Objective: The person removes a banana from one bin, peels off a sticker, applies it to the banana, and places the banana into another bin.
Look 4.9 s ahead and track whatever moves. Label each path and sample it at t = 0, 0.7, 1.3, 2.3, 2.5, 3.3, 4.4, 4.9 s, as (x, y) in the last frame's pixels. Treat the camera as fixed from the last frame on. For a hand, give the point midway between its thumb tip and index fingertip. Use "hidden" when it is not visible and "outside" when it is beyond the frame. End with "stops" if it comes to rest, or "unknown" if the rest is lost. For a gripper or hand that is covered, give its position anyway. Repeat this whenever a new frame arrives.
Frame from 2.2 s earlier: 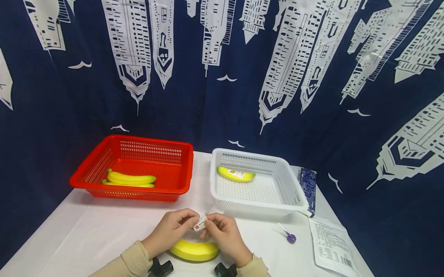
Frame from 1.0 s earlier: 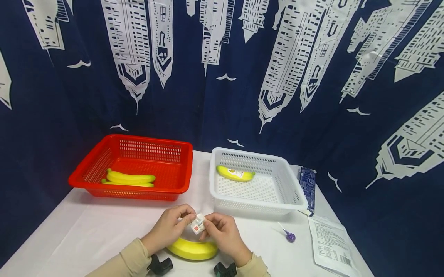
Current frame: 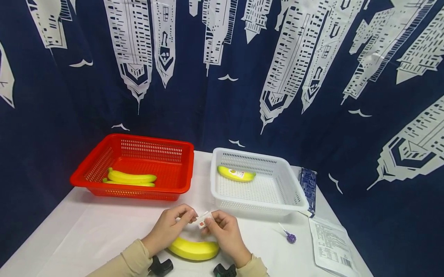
white sticker backing strip: (203, 220) (204, 221) (204, 224) (197, 226) (197, 227) (197, 224) stops
right hand: (209, 221) (204, 227) (206, 227) (202, 229) (202, 230) (206, 228) (213, 230) (215, 229)

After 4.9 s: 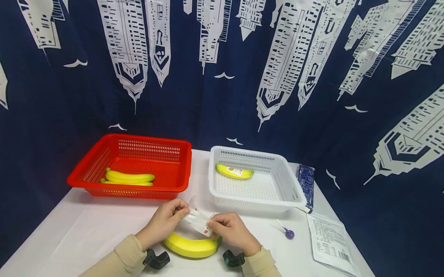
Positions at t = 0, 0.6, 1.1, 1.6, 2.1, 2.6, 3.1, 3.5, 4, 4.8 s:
left hand: (195, 212) (195, 214) (197, 214) (201, 225) (198, 216) (197, 222) (196, 224) (194, 222) stops

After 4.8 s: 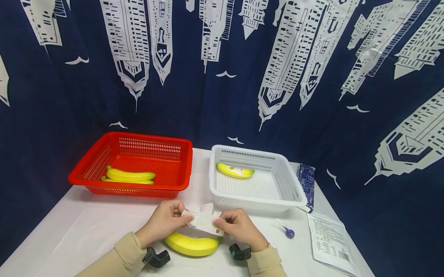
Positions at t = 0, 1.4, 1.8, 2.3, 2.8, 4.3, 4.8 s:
printed fruit sticker: (191, 218) (176, 205) (182, 210) (188, 217) (189, 220) (200, 228) (201, 225)
white sticker backing strip: (206, 221) (224, 216) (215, 214) (211, 217) (205, 213) (209, 208) (209, 208)
left hand: (193, 219) (179, 205) (189, 211) (192, 216) (195, 220) (204, 235) (202, 232)
right hand: (221, 226) (237, 221) (228, 217) (225, 215) (212, 217) (207, 224) (209, 221)

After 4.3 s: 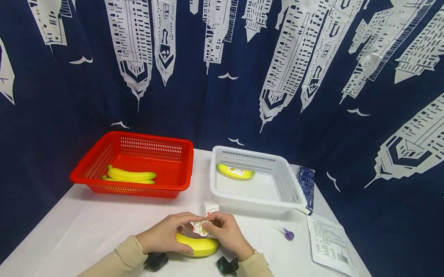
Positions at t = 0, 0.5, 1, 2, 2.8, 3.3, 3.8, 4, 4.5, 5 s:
yellow banana: (196, 246) (195, 239) (194, 239) stops
printed fruit sticker: (201, 228) (201, 226) (198, 226) (195, 231) (192, 239) (191, 239) (191, 239) (191, 238) stops
left hand: (204, 235) (202, 232) (201, 223) (196, 224) (192, 237) (191, 237) (191, 237) (191, 237) (193, 235) (194, 233)
right hand: (207, 225) (209, 221) (205, 225) (205, 228) (202, 241) (201, 242) (201, 241) (201, 240) (203, 238) (203, 234)

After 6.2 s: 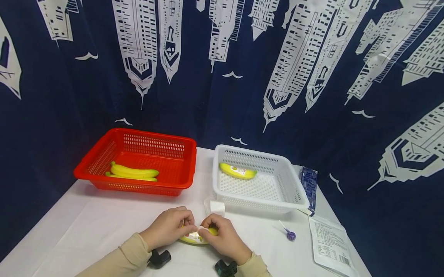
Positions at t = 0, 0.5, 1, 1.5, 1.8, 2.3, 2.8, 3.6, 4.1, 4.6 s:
yellow banana: (195, 236) (195, 236) (196, 237) (195, 237) (195, 236) (194, 236) (196, 235) (197, 241) (209, 246) (223, 248)
printed fruit sticker: (196, 235) (196, 235) (196, 236) (196, 236) (196, 236) (197, 236) (197, 235) (200, 240) (212, 245) (226, 248)
left hand: (199, 229) (199, 228) (197, 225) (201, 235) (200, 237) (196, 236) (195, 235) (208, 200) (220, 187) (220, 186)
right hand: (205, 230) (205, 228) (207, 228) (206, 231) (202, 236) (206, 237) (209, 236) (211, 241) (223, 245) (237, 247)

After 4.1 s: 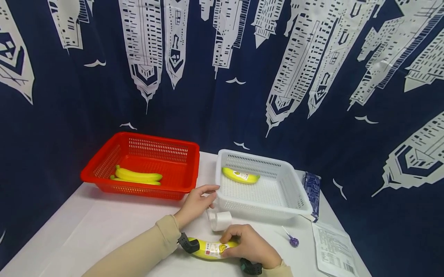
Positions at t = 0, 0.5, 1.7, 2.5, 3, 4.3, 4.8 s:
yellow banana: (212, 250) (225, 252) (237, 184) (238, 184) stops
printed fruit sticker: (214, 249) (229, 252) (239, 183) (238, 183) (239, 183) (242, 183) (242, 183)
left hand: (223, 191) (223, 190) (223, 191) (223, 191) (223, 191) (223, 193) (191, 190)
right hand: (226, 249) (239, 252) (248, 183) (248, 186) (248, 186) (224, 209) (221, 211)

